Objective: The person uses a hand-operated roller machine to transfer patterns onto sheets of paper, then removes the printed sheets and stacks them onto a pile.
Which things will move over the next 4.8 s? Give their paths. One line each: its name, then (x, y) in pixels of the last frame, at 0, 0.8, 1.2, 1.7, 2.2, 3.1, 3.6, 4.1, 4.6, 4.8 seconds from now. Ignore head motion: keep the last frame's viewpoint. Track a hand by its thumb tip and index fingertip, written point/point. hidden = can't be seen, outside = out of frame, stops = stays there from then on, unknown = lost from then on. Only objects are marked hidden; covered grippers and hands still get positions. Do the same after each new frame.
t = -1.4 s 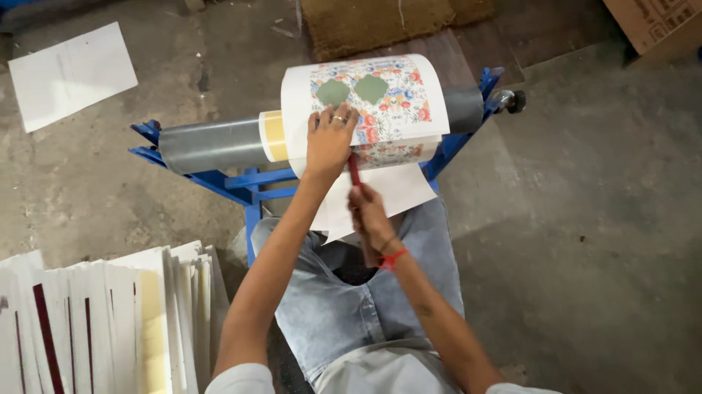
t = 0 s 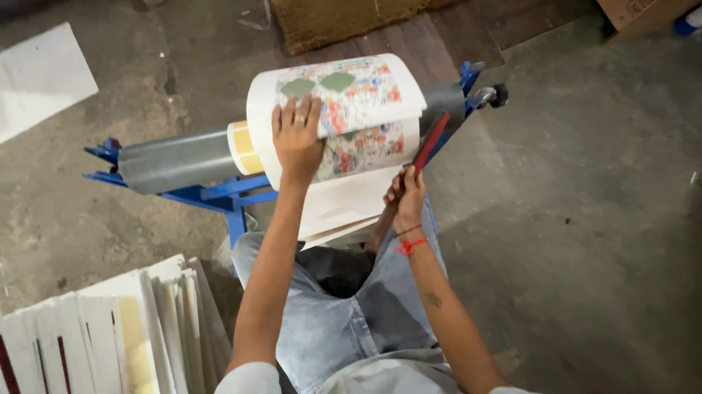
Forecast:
red blade with wooden handle: (409, 181) (370, 215) (389, 201) (400, 205) (433, 160) (399, 204) (412, 208) (419, 180) (344, 198) (356, 201)
bunch of floral printed sheets: (338, 98) (344, 109) (349, 92) (337, 93) (339, 93) (351, 107) (329, 62) (341, 102) (335, 76) (336, 81)
roll of floral printed paper: (349, 150) (351, 165) (354, 146) (346, 143) (351, 140) (359, 164) (342, 126) (351, 155) (344, 124) (344, 129)
left hand: (313, 130)/(317, 96) (336, 164)/(324, 121) (329, 128)/(324, 94) (323, 126)/(315, 94) (322, 119)/(319, 89) (332, 143)/(332, 114) (315, 80)/(310, 71) (325, 131)/(320, 99) (315, 90)/(316, 74) (321, 105)/(316, 76)
right hand: (411, 164)/(401, 173) (362, 197)/(361, 209) (384, 193)/(381, 206) (398, 197)/(391, 208) (432, 153)/(421, 161) (390, 180)/(387, 193) (410, 199)/(405, 210) (420, 173)/(410, 182) (354, 175)/(347, 186) (359, 170)/(350, 176)

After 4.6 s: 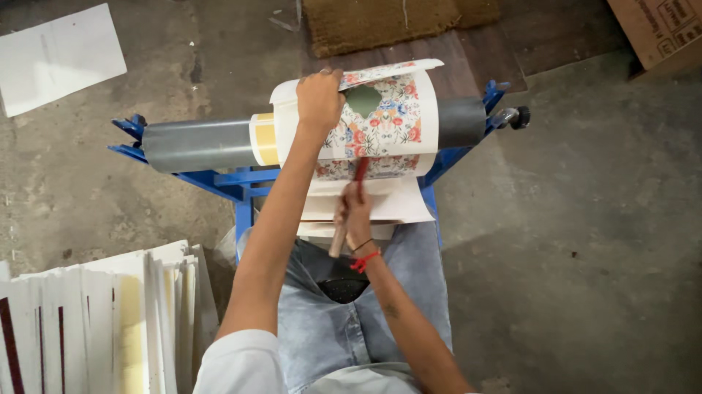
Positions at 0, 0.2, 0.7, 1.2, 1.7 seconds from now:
red blade with wooden handle: (350, 205) (362, 210) (382, 211) (397, 215) (405, 225)
bunch of floral printed sheets: (356, 81) (358, 87) (368, 123) (362, 103) (365, 101)
roll of floral printed paper: (360, 131) (361, 137) (360, 145) (360, 152) (364, 151)
left hand: (335, 93)/(338, 77) (340, 109)/(339, 80) (340, 163)/(348, 136) (339, 130)/(339, 96) (343, 126)/(342, 95)
right hand: (363, 183)/(354, 192) (369, 179)/(359, 184) (417, 177)/(396, 166) (403, 202)/(386, 206) (414, 215)/(398, 220)

